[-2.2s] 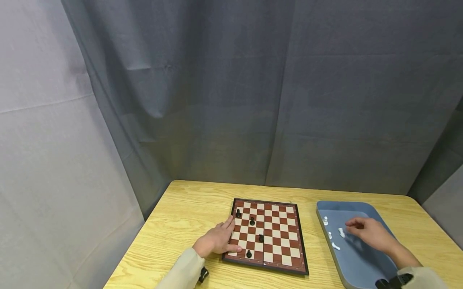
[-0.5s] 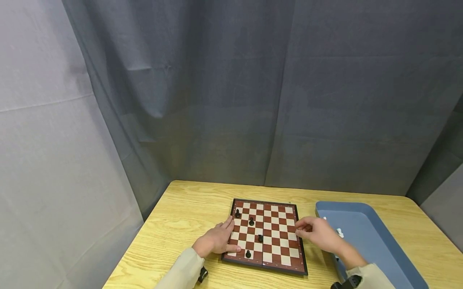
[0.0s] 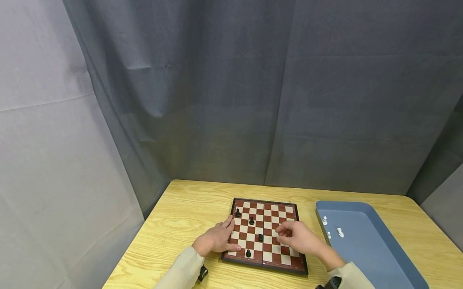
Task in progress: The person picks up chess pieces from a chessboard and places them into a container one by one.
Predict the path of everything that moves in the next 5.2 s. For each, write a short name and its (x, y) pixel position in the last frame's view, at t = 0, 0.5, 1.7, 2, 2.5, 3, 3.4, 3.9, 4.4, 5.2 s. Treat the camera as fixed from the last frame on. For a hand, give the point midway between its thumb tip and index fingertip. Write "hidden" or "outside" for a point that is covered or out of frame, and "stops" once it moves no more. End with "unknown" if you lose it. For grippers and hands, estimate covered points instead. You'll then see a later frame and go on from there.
black chess pawn: (248, 254) (248, 254) (247, 253) (248, 253) (249, 252) (250, 254) (256, 252) (266, 243) (275, 238) (290, 228)
right hand: (281, 232) (268, 237) (252, 248) (251, 250) (251, 252) (252, 256) (257, 252) (269, 243) (278, 237) (291, 227)

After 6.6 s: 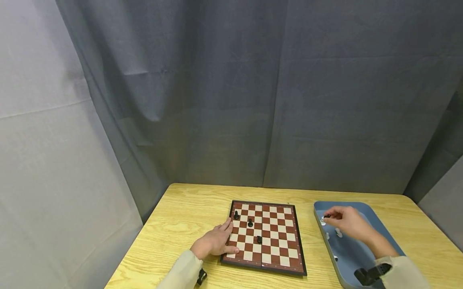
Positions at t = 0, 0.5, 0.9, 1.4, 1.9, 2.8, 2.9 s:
black chess pawn: (327, 217) (334, 214) (340, 216) (346, 219) (360, 236) stops
right hand: (326, 217) (333, 215) (339, 216) (345, 217) (338, 215) (304, 226) (300, 228)

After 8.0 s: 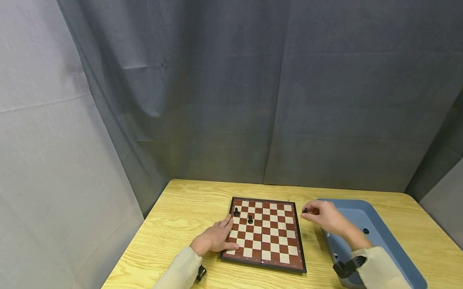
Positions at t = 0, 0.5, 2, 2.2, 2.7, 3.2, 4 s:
black chess rook: (305, 211) (318, 210) (342, 217) (343, 220) (347, 223) (353, 239) (353, 239)
right hand: (306, 212) (318, 211) (341, 217) (342, 220) (345, 223) (341, 220) (315, 213)

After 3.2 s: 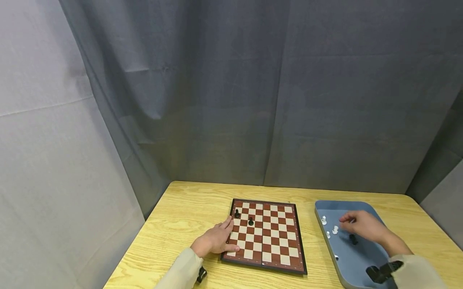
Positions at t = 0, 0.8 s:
right hand: (342, 221) (315, 215)

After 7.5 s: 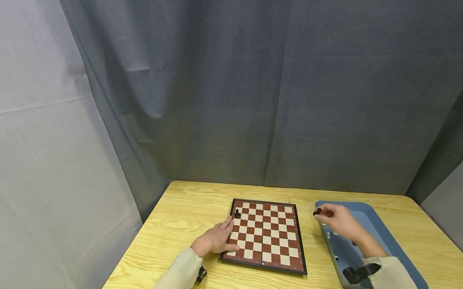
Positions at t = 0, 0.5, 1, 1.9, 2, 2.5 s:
black round-based chess piece: (318, 212) (334, 214) (346, 217) (342, 231) stops
right hand: (318, 214) (332, 216) (344, 219) (346, 217) (343, 216) (321, 210)

